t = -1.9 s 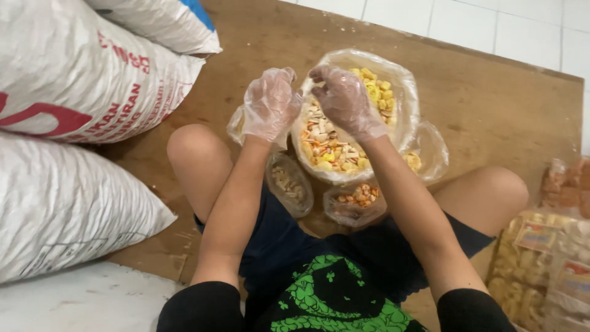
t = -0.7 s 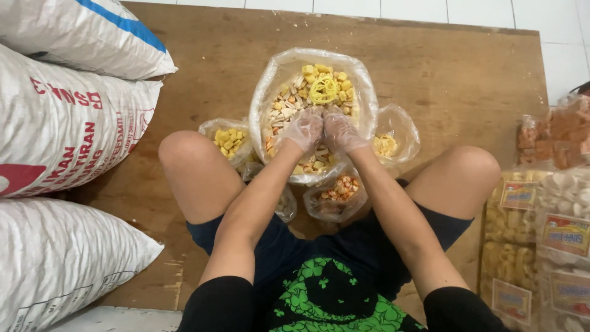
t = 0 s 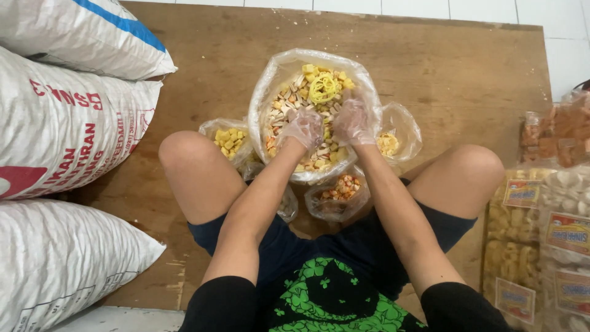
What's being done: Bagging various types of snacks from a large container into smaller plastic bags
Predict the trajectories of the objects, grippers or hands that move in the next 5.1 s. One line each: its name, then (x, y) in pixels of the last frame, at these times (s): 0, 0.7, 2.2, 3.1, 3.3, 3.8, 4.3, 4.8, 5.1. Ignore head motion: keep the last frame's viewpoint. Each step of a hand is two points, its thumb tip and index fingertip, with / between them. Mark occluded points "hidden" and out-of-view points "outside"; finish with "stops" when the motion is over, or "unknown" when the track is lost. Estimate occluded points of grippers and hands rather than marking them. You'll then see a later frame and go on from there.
handful of pale snack pieces: hidden hidden (324, 108) (316, 97) (307, 107) (269, 144) (250, 174) hidden hidden
left hand: (326, 140)/(312, 132) (307, 120)/(311, 113) (323, 111)/(322, 111) (318, 104)/(318, 101) (306, 116)/(304, 112) (277, 151)/(271, 144) (254, 180)/(244, 168) (258, 169)/(251, 159) (287, 141)/(282, 133)
right hand: (335, 116)/(344, 91) (337, 110)/(332, 105) (326, 109)/(323, 105) (313, 106)/(313, 96) (309, 113)/(310, 101) (273, 150)/(270, 139) (251, 189)/(250, 178) (267, 161)/(266, 155) (306, 119)/(306, 115)

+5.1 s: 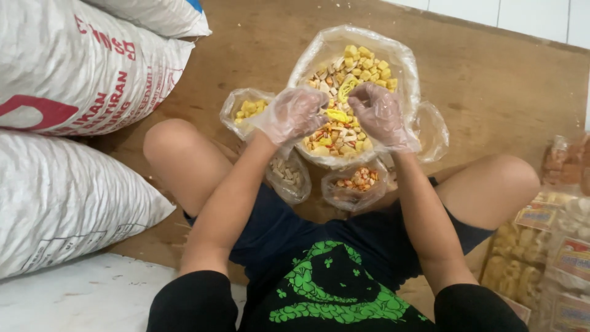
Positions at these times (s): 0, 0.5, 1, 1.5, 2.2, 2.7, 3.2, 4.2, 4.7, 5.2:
handful of pale snack pieces: hidden hidden hidden (351, 97) (331, 109) (288, 144) (283, 154) (288, 148) hidden hidden
left hand: (324, 120)/(320, 111) (335, 113)/(333, 110) (326, 117)/(325, 115) (344, 102)/(347, 98) (328, 113)/(326, 113) (289, 150)/(284, 142) (281, 161)/(277, 153) (283, 151)/(280, 149) (339, 115)/(340, 103) (342, 98)/(346, 84)
right hand: (347, 101)/(348, 97) (363, 119)/(363, 114) (371, 123)/(374, 129) (354, 107)/(354, 102) (325, 114)/(326, 107) (291, 154)/(290, 143) (279, 161)/(278, 151) (287, 158)/(290, 154) (348, 100)/(350, 99) (377, 101)/(372, 99)

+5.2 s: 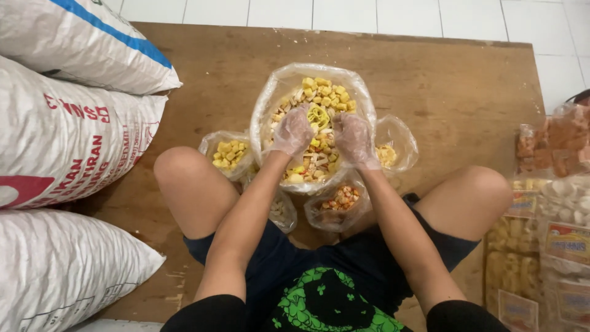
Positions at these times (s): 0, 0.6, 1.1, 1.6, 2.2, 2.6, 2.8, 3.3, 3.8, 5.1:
handful of pale snack pieces: hidden hidden hidden hidden (309, 119) (290, 145) (281, 160) (264, 193) (261, 199) hidden
left hand: (306, 127)/(307, 114) (321, 137)/(317, 140) (317, 149)/(309, 150) (315, 138)/(312, 141) (300, 128)/(309, 129) (288, 144)/(290, 145) (284, 161)/(281, 163) (261, 199)/(257, 197) (258, 207)/(256, 199) (285, 133)/(282, 134)
right hand: (336, 125)/(331, 124) (329, 135)/(327, 137) (335, 139)/(338, 137) (325, 133)/(327, 126) (317, 128)/(316, 119) (293, 150)/(291, 139) (277, 166)/(276, 156) (262, 205)/(258, 192) (261, 208)/(257, 194) (301, 147)/(303, 148)

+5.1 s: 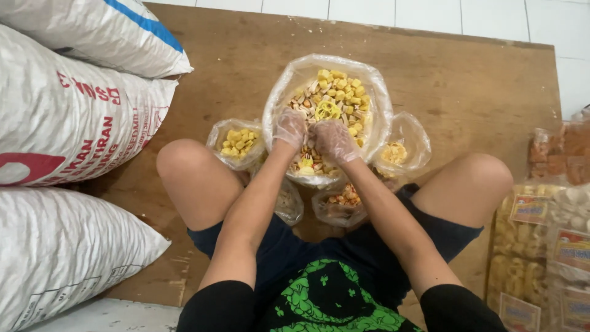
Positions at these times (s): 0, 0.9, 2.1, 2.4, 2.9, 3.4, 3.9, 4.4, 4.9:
handful of pale snack pieces: hidden (332, 114) (279, 167) (269, 182) (267, 190) (266, 189) hidden hidden hidden
left hand: (297, 125)/(294, 126) (323, 120)/(332, 114) (280, 165)/(278, 160) (272, 185)/(269, 179) (268, 199)/(265, 188) (270, 198)/(265, 189) (270, 194)/(265, 185) (298, 155)/(298, 148) (308, 140)/(306, 142)
right hand: (315, 139)/(316, 140) (327, 122)/(327, 110) (277, 174)/(279, 166) (270, 190)/(271, 181) (270, 200)/(271, 193) (270, 198)/(270, 190) (271, 197)/(271, 186) (307, 146)/(307, 139) (325, 139)/(313, 125)

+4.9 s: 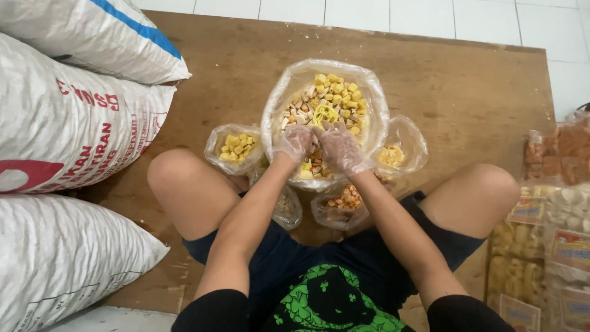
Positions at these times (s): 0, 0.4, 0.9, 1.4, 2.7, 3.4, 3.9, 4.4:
left hand: (305, 144)/(303, 146) (300, 138)/(299, 143) (310, 135)/(312, 136) (327, 112)/(322, 93) (335, 116)/(329, 105) (327, 112)/(328, 105) stops
right hand: (322, 143)/(309, 129) (326, 147)/(323, 149) (322, 131)/(322, 124) (327, 111)/(329, 106) (331, 111)/(336, 104) (325, 115)/(330, 108) (332, 109)/(338, 102) (331, 113)/(338, 105)

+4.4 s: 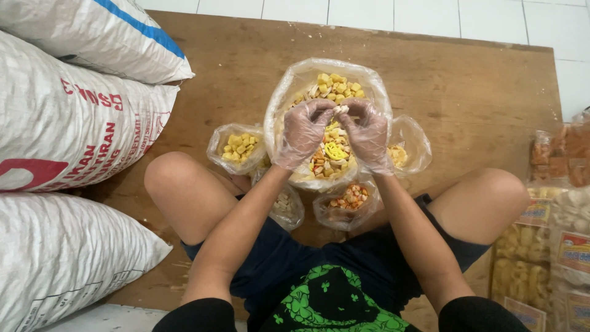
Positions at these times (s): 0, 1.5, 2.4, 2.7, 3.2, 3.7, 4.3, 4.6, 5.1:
handful of pale snack pieces: (340, 110) (313, 133) (269, 180) (269, 187) (270, 190) hidden hidden hidden hidden
left hand: (331, 110)/(334, 104) (313, 139)/(309, 138) (269, 179)/(261, 178) (269, 186)/(258, 184) (266, 189)/(259, 186) (275, 164)/(274, 162) (313, 137)/(313, 141) (311, 132)/(318, 133) (305, 142)/(302, 143)
right hand: (335, 115)/(342, 106) (310, 135)/(313, 125) (272, 191)/(275, 180) (270, 197)/(272, 186) (274, 196)/(271, 185) (280, 172)/(280, 166) (307, 138)/(309, 133) (308, 142)/(311, 139) (307, 146)/(309, 140)

